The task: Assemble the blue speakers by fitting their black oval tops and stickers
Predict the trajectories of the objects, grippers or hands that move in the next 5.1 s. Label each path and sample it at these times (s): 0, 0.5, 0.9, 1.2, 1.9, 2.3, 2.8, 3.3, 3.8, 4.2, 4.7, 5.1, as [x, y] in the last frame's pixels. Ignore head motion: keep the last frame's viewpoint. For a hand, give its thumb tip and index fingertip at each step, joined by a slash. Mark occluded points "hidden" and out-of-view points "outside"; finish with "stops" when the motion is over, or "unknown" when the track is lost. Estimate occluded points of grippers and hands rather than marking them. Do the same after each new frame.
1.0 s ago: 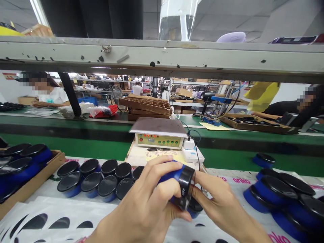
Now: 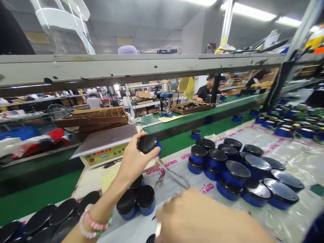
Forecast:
blue speaker with black top: [149, 144] [153, 178] [153, 178] [153, 178] [153, 178] [153, 178] [153, 178] [153, 178] [151, 179] [150, 180] [150, 178] [152, 178]
blue speaker with black top: [137, 183] [137, 183] [137, 183] [137, 183] [131, 174] [123, 186] [114, 198] [97, 229] [93, 228] [90, 228] [86, 227] [86, 227]
blue speaker with black top: [127, 205] [127, 205] [123, 201] [124, 204] [118, 210] [118, 210] [119, 208] [121, 206] [132, 186] [133, 186] [136, 182] [137, 182]
blue speaker with black top: [146, 200] [146, 200] [138, 201] [141, 200] [147, 200] stops
grey charging cable: [175, 177] [145, 147] [179, 188] [177, 191] hidden hidden hidden hidden hidden [176, 190] [175, 187] [177, 185]
left hand: [158, 150]/[149, 138] [142, 188]/[137, 172] [128, 213]/[127, 191] [128, 223]/[128, 193] [125, 201]/[111, 173] [124, 204]/[116, 175] [109, 217]/[114, 180] outside/[105, 205] [109, 234]/[116, 199] [115, 226]/[125, 200] [133, 194]/[139, 170] [134, 193]/[138, 173]
right hand: [169, 203]/[174, 215] [147, 164]/[153, 171] [141, 210]/[135, 190] [144, 204]/[139, 192] [128, 175]/[132, 171] [117, 177]/[127, 177] [108, 189]/[119, 188] [125, 211]/[124, 204] [132, 186]/[136, 181] [146, 182]/[149, 176] [145, 171]/[149, 170] [146, 178]/[150, 174]

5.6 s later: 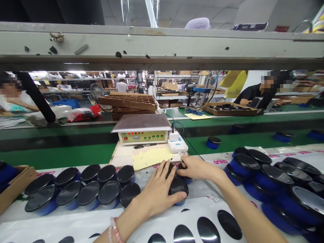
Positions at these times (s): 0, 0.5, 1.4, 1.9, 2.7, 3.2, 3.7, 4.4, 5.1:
blue speaker with black top: [171, 170] [169, 171] [165, 161] [167, 162] [167, 163] [162, 168] [153, 172] [141, 177] [141, 177]
blue speaker with black top: [213, 142] [213, 142] [213, 142] [213, 142] [213, 142] [213, 142] [213, 142] [197, 145] [230, 189]
grey charging cable: [215, 189] [214, 188] hidden hidden hidden hidden [212, 189] [228, 216] [228, 216]
left hand: [186, 194]/[175, 166] [166, 179]/[168, 160] [165, 167]/[164, 147] [166, 171]/[165, 149] [166, 171]/[166, 151] [161, 177]/[164, 153] [162, 191]/[162, 165] [175, 198]/[177, 176] [176, 199]/[175, 175]
right hand: [178, 170]/[181, 168] [179, 165]/[183, 165] [167, 163]/[165, 153] [166, 161]/[176, 161] [166, 158]/[176, 162] [170, 153]/[178, 159] [173, 163]/[177, 161] [192, 143]/[195, 140] [226, 174]/[236, 181]

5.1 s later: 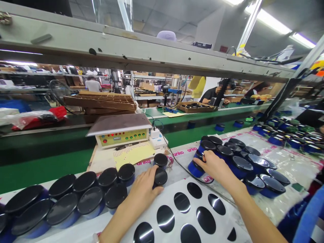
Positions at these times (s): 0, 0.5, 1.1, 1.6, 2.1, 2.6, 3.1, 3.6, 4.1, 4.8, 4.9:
blue speaker with black top: [160, 178] [160, 178] [153, 180] stops
black oval sticker: hidden hidden outside outside outside [144, 218] [119, 164] [108, 175] [104, 175] [100, 177] [101, 176]
white sheet of black stickers: [170, 216] [170, 216] [170, 216] outside outside outside stops
left hand: [160, 187]/[158, 167] [159, 187]/[158, 167] [149, 159]/[151, 140] outside/[132, 238] outside [109, 241]/[115, 206] [130, 179]/[125, 164] [135, 183]/[125, 159] stops
right hand: [196, 157]/[202, 161] [197, 167]/[202, 168] [192, 157]/[191, 152] outside outside [159, 195]/[164, 198] [130, 154]/[131, 160] [135, 159]/[136, 166] [134, 162]/[138, 167] [135, 164]/[139, 169] [136, 165]/[139, 169]

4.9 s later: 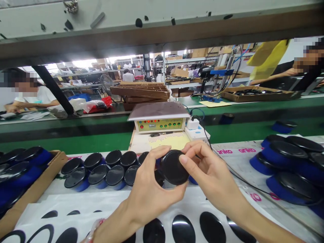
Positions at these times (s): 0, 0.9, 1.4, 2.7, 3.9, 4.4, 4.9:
blue speaker with black top: [201, 155] [201, 155] [201, 155] [206, 144] [208, 161] [204, 179] [191, 209]
blue speaker with black top: [175, 168] [179, 179] hidden [112, 141] stops
blue speaker with black top: [193, 178] [195, 174] [195, 171] [192, 167] [167, 170] stops
black oval sticker: [176, 167] [182, 180] hidden [111, 139] stops
black oval sticker: hidden hidden hidden [213, 230] [213, 230] [213, 230] [220, 234]
grey charging cable: [263, 194] [263, 194] [263, 194] [265, 196] [275, 206] stops
left hand: [181, 177]/[169, 149] [184, 191]/[179, 160] [127, 131]/[124, 127] [196, 179]/[193, 156] [218, 175]/[208, 156] [221, 196]/[202, 167] [202, 229]/[189, 187]
right hand: [184, 156]/[188, 162] [177, 163]/[167, 153] [186, 173]/[182, 158] [205, 146]/[198, 140] [237, 186]/[231, 181] outside unknown

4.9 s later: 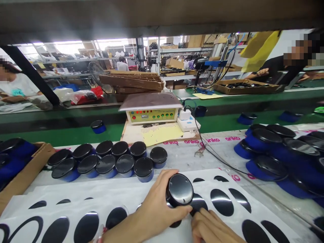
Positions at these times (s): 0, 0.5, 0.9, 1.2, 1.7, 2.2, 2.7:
blue speaker with black top: [179, 190] [186, 200] [186, 202] [187, 202] [187, 203] [188, 206] [194, 206]
black oval sticker: [202, 208] [209, 212] [191, 202] [190, 201] [189, 201] [189, 204] [196, 204]
left hand: [187, 206]/[178, 171] [195, 227]/[183, 178] [194, 226]/[185, 182] [194, 225]/[185, 182] [194, 225]/[186, 183] [194, 225]/[186, 183] [180, 212]/[191, 193]

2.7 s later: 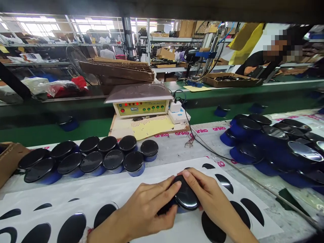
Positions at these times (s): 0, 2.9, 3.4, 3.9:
blue speaker with black top: [184, 193] [292, 79] [257, 107] hidden
right hand: [183, 171]/[184, 186] [299, 77]/[308, 72] unknown

